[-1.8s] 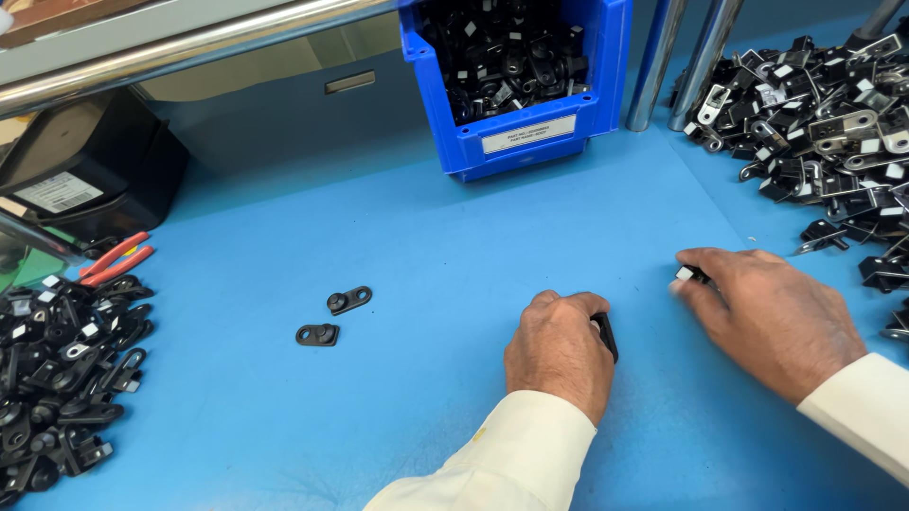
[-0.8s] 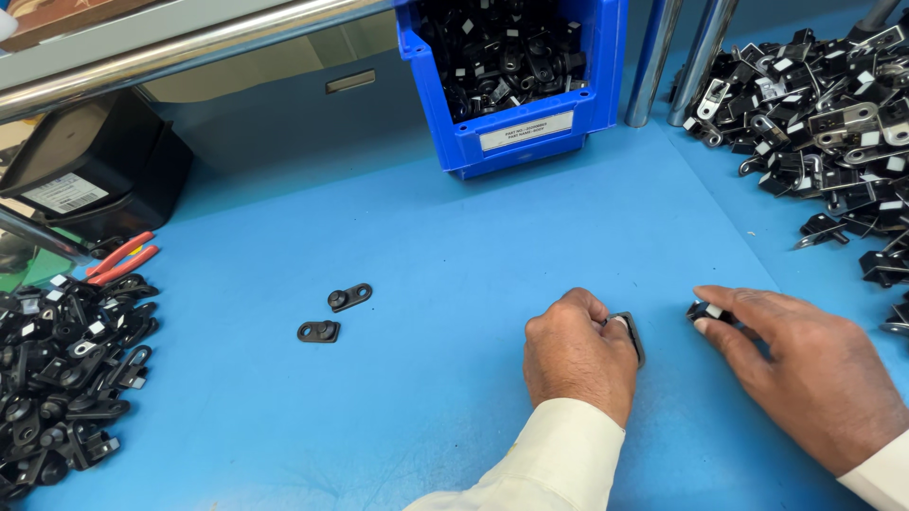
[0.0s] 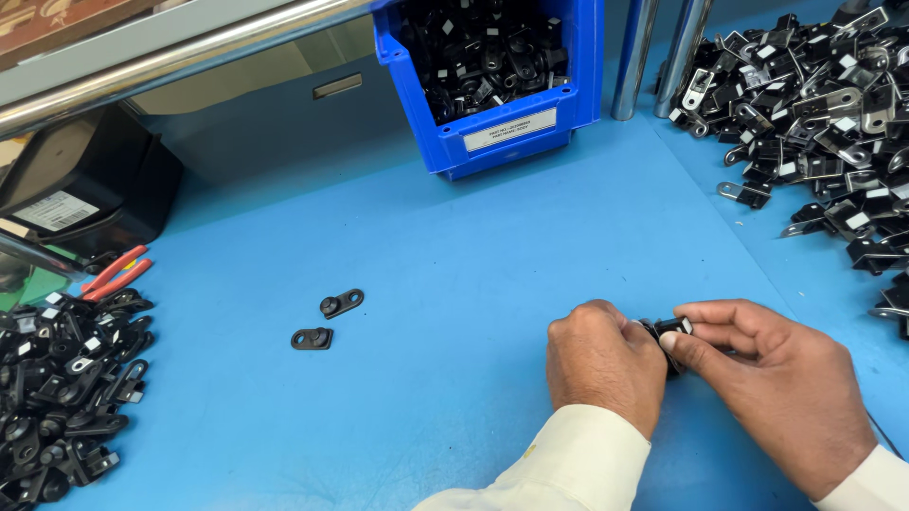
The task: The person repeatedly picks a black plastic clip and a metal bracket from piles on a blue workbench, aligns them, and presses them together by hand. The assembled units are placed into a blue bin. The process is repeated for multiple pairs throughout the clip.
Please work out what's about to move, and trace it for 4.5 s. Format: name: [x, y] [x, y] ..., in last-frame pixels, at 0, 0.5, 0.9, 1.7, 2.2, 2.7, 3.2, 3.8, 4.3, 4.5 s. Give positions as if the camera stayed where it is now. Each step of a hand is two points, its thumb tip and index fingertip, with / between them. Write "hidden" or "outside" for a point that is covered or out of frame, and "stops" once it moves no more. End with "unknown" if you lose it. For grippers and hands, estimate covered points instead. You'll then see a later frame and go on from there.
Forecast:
black plastic clip: [656, 345] [652, 352] [650, 344] [645, 328] [654, 334] [641, 353] [639, 337] [639, 322] [640, 307] [643, 314]
metal bracket with black block: [672, 329] [661, 343] [664, 325] [650, 326] [654, 334] [645, 353] [644, 337] [640, 325] [639, 313] [645, 316]
left hand: [630, 325]/[628, 338] [626, 325]/[624, 334] [647, 351]/[637, 342] [651, 367]/[627, 335] [665, 354]/[634, 309] [650, 367]/[637, 332] [646, 353]/[630, 316] [643, 341]/[628, 309] [652, 321]/[623, 301] [665, 320]/[622, 310]
right hand: [682, 348]/[682, 322] [664, 360]/[663, 323] [669, 339]/[665, 316] [668, 326]/[661, 323] [673, 324]/[670, 347] [667, 340]/[666, 357] [681, 355]/[673, 342] [673, 353]/[667, 332] [681, 335]/[669, 318] [690, 328]/[674, 319]

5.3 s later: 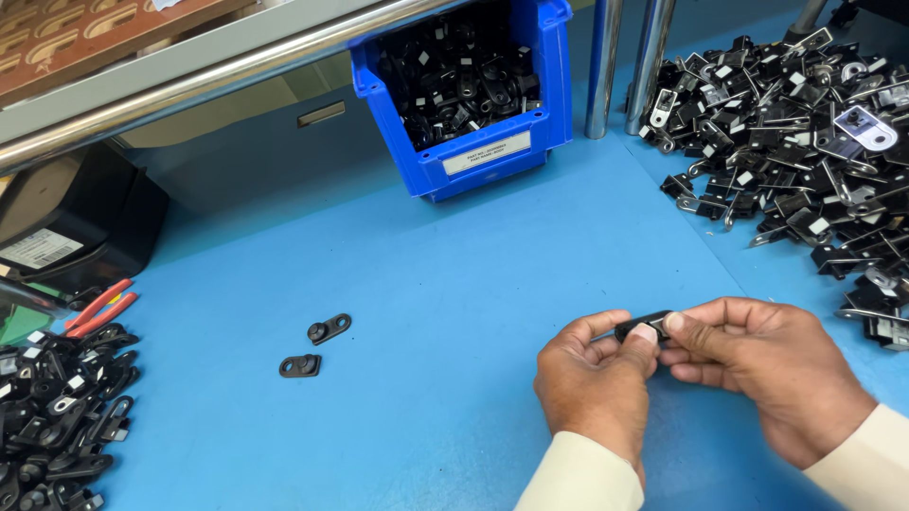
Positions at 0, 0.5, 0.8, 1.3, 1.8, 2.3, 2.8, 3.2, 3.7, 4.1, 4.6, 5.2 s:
black plastic clip: [643, 326] [635, 320] [641, 320] [620, 322] [634, 322] hidden hidden hidden hidden hidden hidden hidden
metal bracket with black block: [650, 328] [640, 322] [644, 319] [625, 322] [635, 321] hidden hidden hidden hidden hidden hidden hidden
black plastic clip: [300, 366] [300, 366] [300, 366] [300, 366] [300, 366] [300, 366] [310, 363] [328, 366] [568, 305] [552, 309] [437, 330] [586, 386]
left hand: [645, 325]/[628, 319] [628, 320]/[612, 320] [626, 317]/[618, 320] [620, 321]/[605, 321] [628, 340]/[601, 318] [421, 339]/[396, 319] [331, 373]/[298, 345] [339, 378]/[320, 372] [568, 313]/[552, 298] [554, 318]/[540, 306] [438, 347]/[425, 315] [583, 378]/[569, 352]
right hand: [687, 325]/[673, 332] [678, 324]/[675, 290] [677, 315]/[662, 326] [670, 331]/[657, 317] [671, 314]/[660, 316] [569, 131]/[561, 85] unknown

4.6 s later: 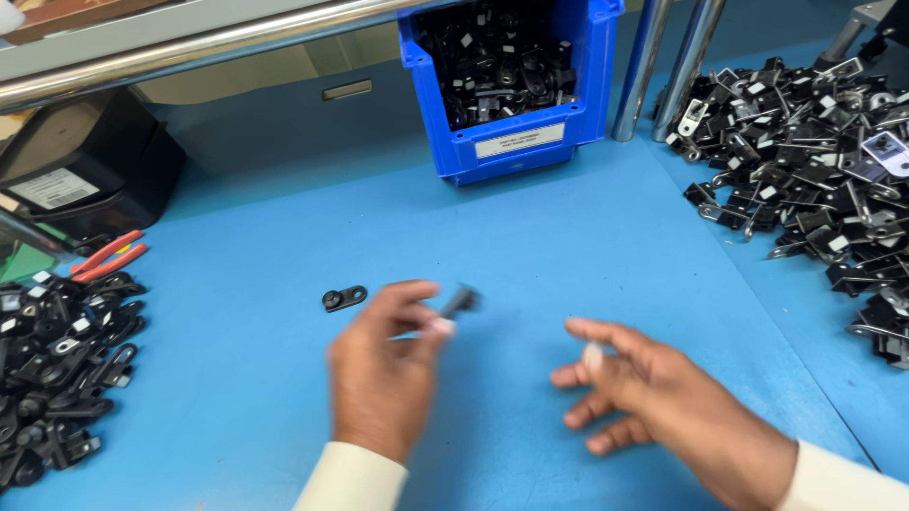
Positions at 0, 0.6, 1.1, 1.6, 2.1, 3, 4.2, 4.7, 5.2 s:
black plastic clip: [457, 305] [598, 376] [476, 353] [515, 375] [544, 383] [545, 387] [626, 375] [603, 389] [562, 383]
metal bracket with black block: hidden hidden [810, 224] [707, 279] [700, 274] [657, 283] [625, 332] [612, 354] [569, 348]
left hand: [447, 328]/[437, 295] [587, 373]/[575, 348] [465, 339]/[470, 346] [503, 361]/[506, 362] [538, 371]/[524, 365] [526, 376]/[523, 379] [586, 345]/[592, 355] [582, 346]/[584, 354] [568, 353]/[555, 344]
right hand: [599, 357]/[575, 344] [638, 345]/[618, 310] [799, 232]/[821, 213] [705, 284]/[700, 271] [699, 291]/[696, 264] [652, 301]/[652, 268] [629, 345]/[623, 326] [610, 368]/[605, 331] [573, 318]/[563, 321]

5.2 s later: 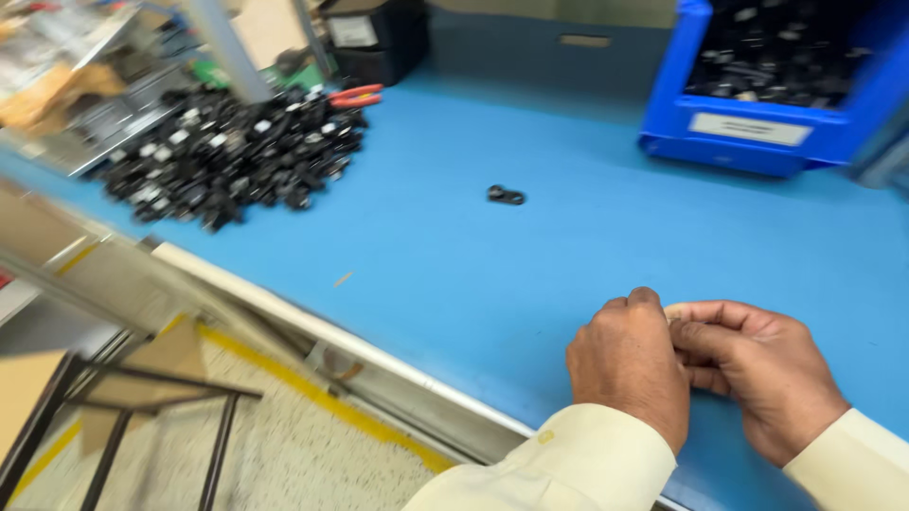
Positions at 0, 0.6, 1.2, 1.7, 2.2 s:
black plastic clip: [648, 354] [608, 319] [616, 314] [657, 313] [687, 346]
metal bracket with black block: [661, 346] [618, 316] [623, 310] [661, 308] [689, 341]
left hand: [660, 344]/[652, 330] [627, 330]/[593, 315] [632, 335]/[606, 309] [664, 320]/[637, 286] [699, 357]/[682, 315]
right hand: [681, 325]/[668, 325] [639, 307]/[630, 313] [633, 303]/[631, 301] [700, 306]/[675, 324] [708, 344]/[698, 357]

